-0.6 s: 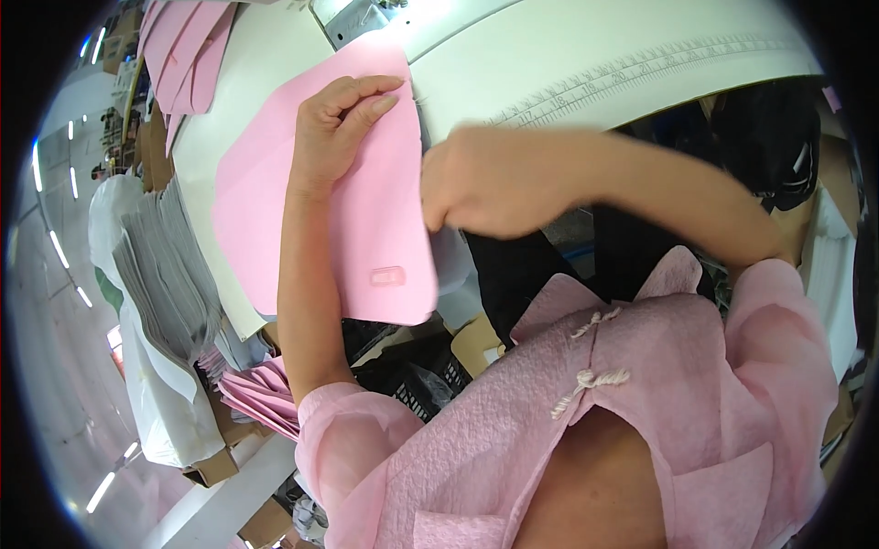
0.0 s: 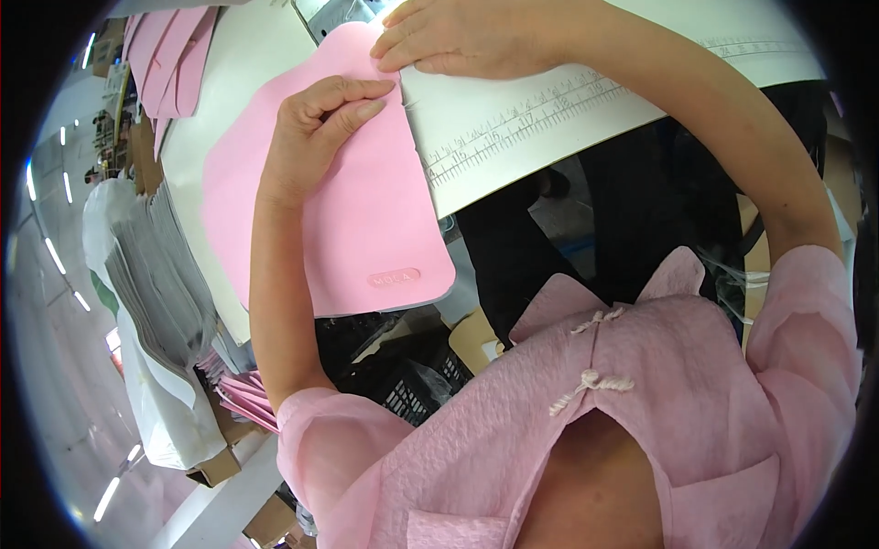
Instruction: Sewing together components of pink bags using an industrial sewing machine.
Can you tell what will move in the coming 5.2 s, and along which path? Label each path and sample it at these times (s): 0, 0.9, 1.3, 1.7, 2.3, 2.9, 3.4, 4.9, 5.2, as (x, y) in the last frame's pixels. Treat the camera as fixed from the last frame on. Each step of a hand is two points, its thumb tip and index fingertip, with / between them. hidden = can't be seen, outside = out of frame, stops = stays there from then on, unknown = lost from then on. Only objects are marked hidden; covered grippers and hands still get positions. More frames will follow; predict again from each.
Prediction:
pink bag panel with logo and covered zipper: (334, 181) (331, 191) (333, 177) (327, 173) (323, 150) (324, 140) (310, 119) (321, 227) (326, 247)
left hand: (376, 103)/(387, 86) (395, 60)/(397, 49) (394, 53)/(394, 43) (396, 61)/(393, 48) (383, 17)/(377, 13) (382, 8)/(379, 4) outside (242, 233)/(223, 223) (265, 242)/(254, 239)
right hand: (417, 61)/(392, 59) (439, 82)/(415, 52) (428, 11)/(397, 13) (432, 20)/(403, 20) (428, 25)/(408, 10) (440, 27)/(417, 14) outside (335, 217)/(322, 218) (331, 226)/(314, 217)

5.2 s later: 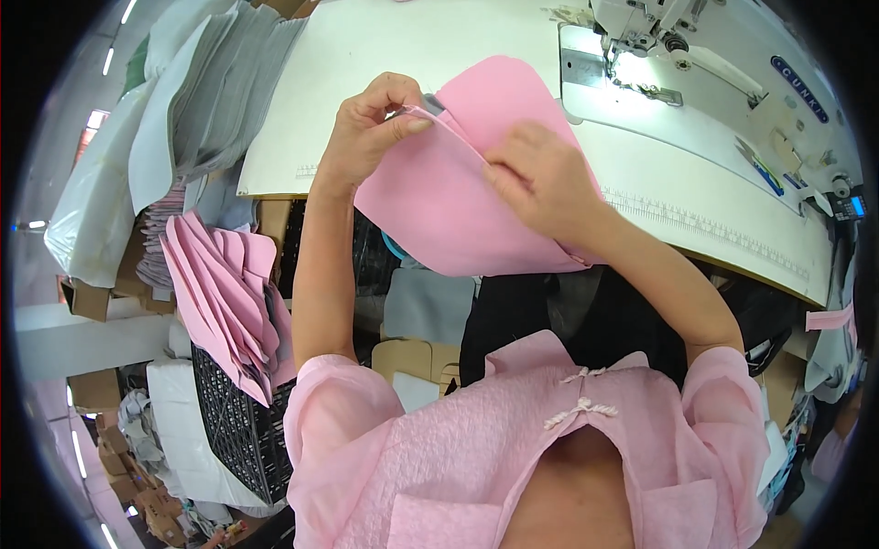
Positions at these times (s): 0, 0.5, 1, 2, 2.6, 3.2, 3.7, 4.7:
pink bag panel with logo and covered zipper: (477, 172) (501, 216) (495, 223) (489, 204) (454, 158) (513, 179) (509, 179) (473, 101)
left hand: (431, 124)/(424, 114) (467, 153)/(461, 143) (468, 169)/(461, 162) (477, 176)/(469, 164) (426, 90)/(419, 88) (573, 105)/(576, 96) (575, 99)/(573, 86) (576, 110)/(578, 100)
right hand: (498, 163)/(498, 146) (491, 160)/(503, 144) (487, 177)/(481, 171) (493, 177)/(488, 166) (511, 165)/(499, 146) (621, 118)/(625, 115) (593, 103)/(604, 106) (615, 122)/(600, 114)

